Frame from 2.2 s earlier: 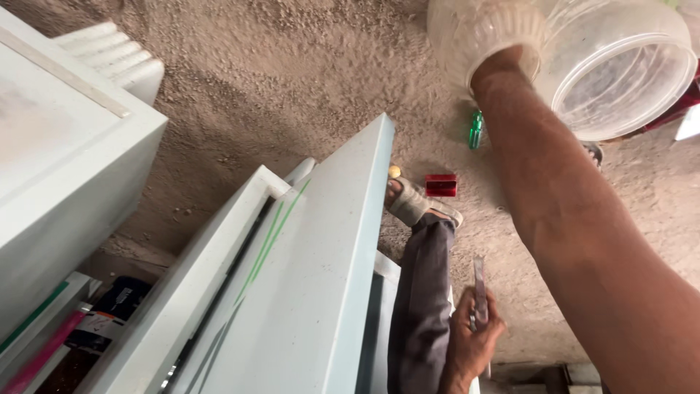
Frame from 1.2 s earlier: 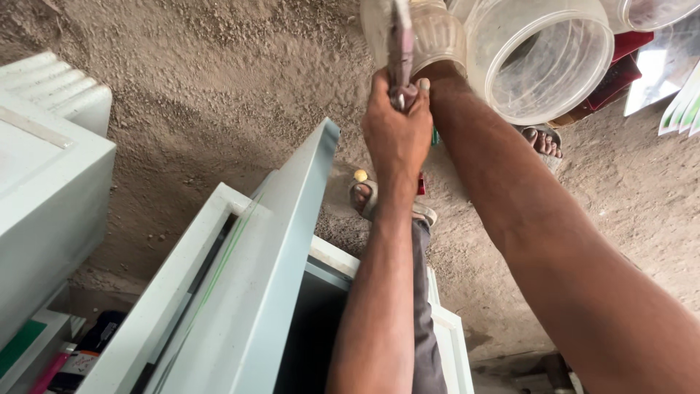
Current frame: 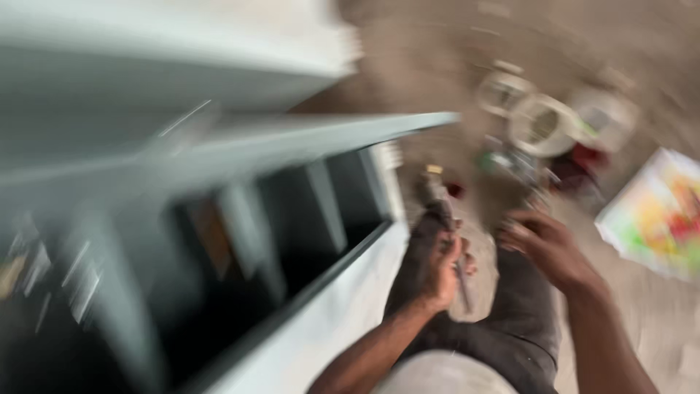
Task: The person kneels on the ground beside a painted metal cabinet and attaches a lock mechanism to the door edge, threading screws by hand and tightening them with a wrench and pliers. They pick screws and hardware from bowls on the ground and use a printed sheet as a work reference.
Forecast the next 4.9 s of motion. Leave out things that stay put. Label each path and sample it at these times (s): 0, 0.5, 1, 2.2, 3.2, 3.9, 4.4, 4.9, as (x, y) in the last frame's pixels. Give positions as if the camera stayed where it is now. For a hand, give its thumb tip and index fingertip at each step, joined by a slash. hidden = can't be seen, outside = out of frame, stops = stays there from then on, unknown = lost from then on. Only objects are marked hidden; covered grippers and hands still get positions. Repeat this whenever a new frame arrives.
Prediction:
long-handled rusty pliers: (456, 257) (258, 237) (249, 209) (242, 238) stops
steel open-ended wrench: hidden hidden hidden (139, 201) (173, 197) (186, 190) (198, 180) hidden
pale blue metal cabinet door with lock: (219, 159) (219, 159) (219, 159) (219, 159) (219, 159) (219, 159) (219, 159) (252, 42)
small metal nut: hidden (492, 218) hidden (241, 154) hidden hidden hidden (252, 178)
left hand: (452, 237)/(459, 232) (251, 239)/(265, 228) (233, 223)/(235, 222) (122, 173)/(85, 150) (155, 156)/(113, 121) (156, 141)/(134, 110) (192, 147)/(152, 106) (281, 147)/(287, 130)
right hand: (516, 230)/(507, 222) (510, 211)/(496, 199) (463, 200)/(459, 187) (291, 143)/(284, 135) (303, 122)/(310, 123) (304, 125)/(302, 102) (335, 130)/(329, 129) (355, 33)/(340, 21)

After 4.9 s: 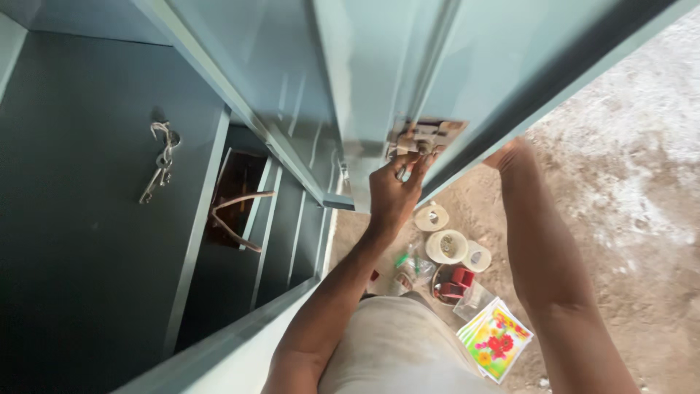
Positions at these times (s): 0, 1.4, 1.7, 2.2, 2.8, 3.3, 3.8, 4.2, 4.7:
steel open-ended wrench: hidden hidden (318, 257) hidden hidden (415, 228) (426, 231) (450, 222) (450, 186)
pale blue metal cabinet door with lock: (421, 104) (272, 229) (311, 159) (405, 152) (406, 152) (420, 132) stops
small metal nut: (422, 146) (422, 146) (422, 146) (422, 146) (422, 146) (422, 146) (422, 146) (422, 146) (424, 182)
left hand: (428, 159)/(421, 154) (339, 259)/(328, 247) (359, 241)/(358, 230) (387, 198)/(390, 203) (387, 199)/(385, 196) (373, 195)/(406, 207) (399, 214)/(417, 198) (407, 198)/(404, 180) (417, 180)/(413, 170)
right hand: (452, 134)/(438, 124) (356, 187)/(339, 176) (365, 171)/(350, 161) (388, 115)/(374, 112) (389, 114)/(379, 122) (456, 223)/(440, 222) (449, 239)/(442, 246) (474, 245)/(468, 232) (485, 213)/(470, 198)

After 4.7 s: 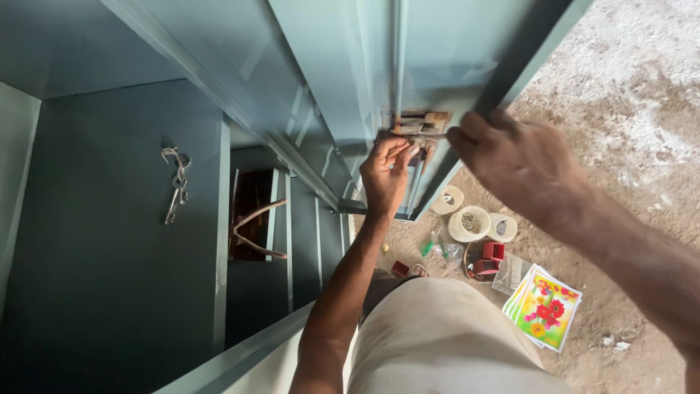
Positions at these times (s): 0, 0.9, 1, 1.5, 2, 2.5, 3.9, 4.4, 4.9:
steel open-ended wrench: (443, 137) (456, 168) (457, 171) (462, 182) (458, 136) (434, 127) (442, 222) (458, 222) (456, 222)
small metal nut: (415, 138) (422, 133) (419, 131) (412, 128) (412, 128) (414, 125) hidden hidden (402, 130)
left hand: (411, 148)/(405, 140) (421, 138)/(411, 134) (416, 138)/(406, 133) (402, 139)/(423, 147) (407, 130)/(415, 132) (428, 142)/(414, 139) (415, 132)/(405, 134) (414, 136)/(416, 143) (398, 138)/(417, 146)
right hand: (485, 154)/(466, 144) (414, 172)/(404, 166) (379, 195)/(372, 177) (477, 208)/(465, 200) (486, 149)/(484, 142) (473, 133)/(460, 125) (447, 236)/(443, 244) (463, 237)/(456, 244) (461, 236)/(453, 243)

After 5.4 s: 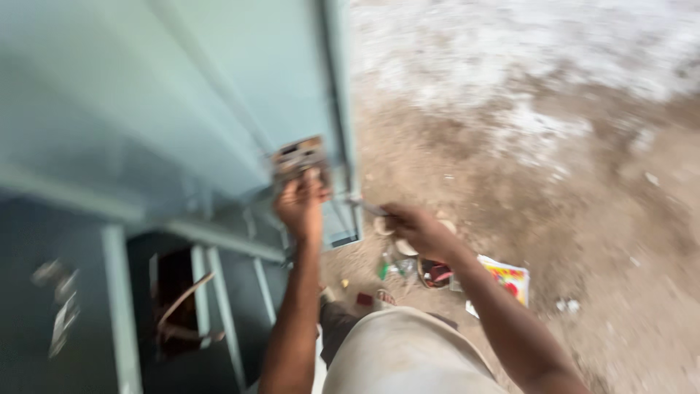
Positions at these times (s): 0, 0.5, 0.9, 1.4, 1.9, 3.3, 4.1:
steel open-ended wrench: (372, 209) (340, 162) (327, 143) (325, 133) hidden (335, 132) (344, 163)
small metal nut: (310, 165) (309, 155) (309, 147) (312, 145) hidden hidden hidden
left hand: (309, 172)/(314, 176) (319, 161)/(307, 155) (309, 156)/(310, 150) (313, 155)/(312, 150) (277, 80)/(257, 74) (283, 84)/(261, 68) (277, 91)/(259, 82)
right hand: (390, 226)/(379, 210) (362, 163)/(360, 163) (344, 130)/(339, 138) (343, 125)/(341, 123) (300, 189)/(278, 184) (347, 130)/(353, 123) (368, 168)/(368, 168)

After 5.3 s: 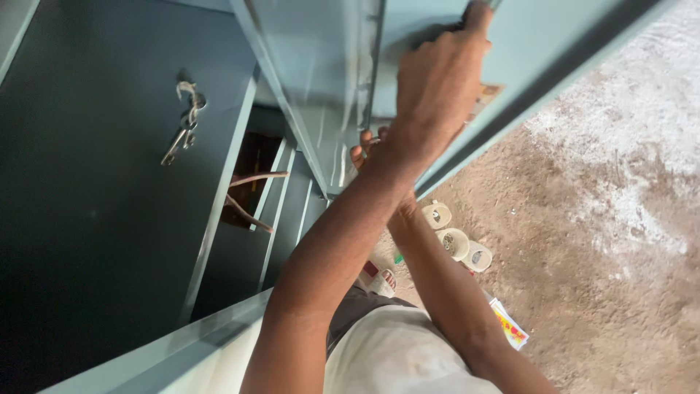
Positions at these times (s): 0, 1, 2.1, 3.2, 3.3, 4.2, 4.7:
steel open-ended wrench: (374, 141) hidden (418, 173) (483, 127) (479, 130) (488, 125) hidden
right hand: (389, 145)/(378, 134) (507, 145)/(501, 120) (411, 171)/(398, 175) (483, 130)/(499, 131) (480, 138)/(498, 138) (506, 134)/(510, 135) (510, 126)/(507, 105)

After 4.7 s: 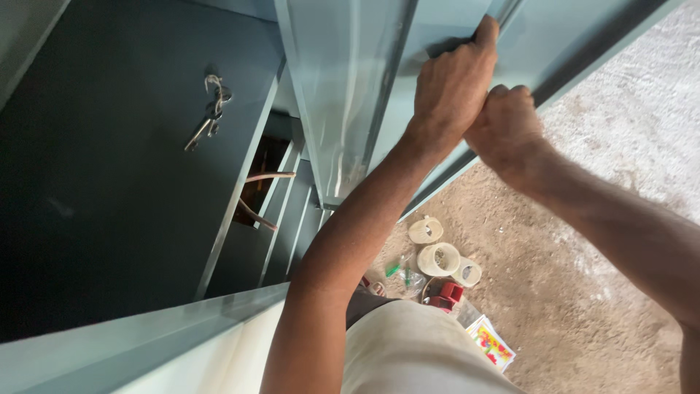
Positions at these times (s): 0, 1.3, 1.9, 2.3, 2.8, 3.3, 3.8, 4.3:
steel open-ended wrench: hidden (480, 138) (484, 134) (465, 156) (444, 174) (484, 129) (482, 130) (459, 168)
left hand: (480, 56)/(481, 30) (478, 58)/(475, 33) (487, 53)/(482, 28) (488, 64)/(482, 34) (485, 63)/(471, 52) (484, 58)/(479, 41) (487, 66)/(486, 32) (483, 83)/(481, 55)
right hand: (504, 140)/(501, 121) (492, 153)/(504, 158) (485, 132)/(503, 140) (459, 152)/(464, 160) (445, 173)/(440, 175) (488, 129)/(511, 131) (480, 135)/(510, 134) (458, 169)/(460, 167)

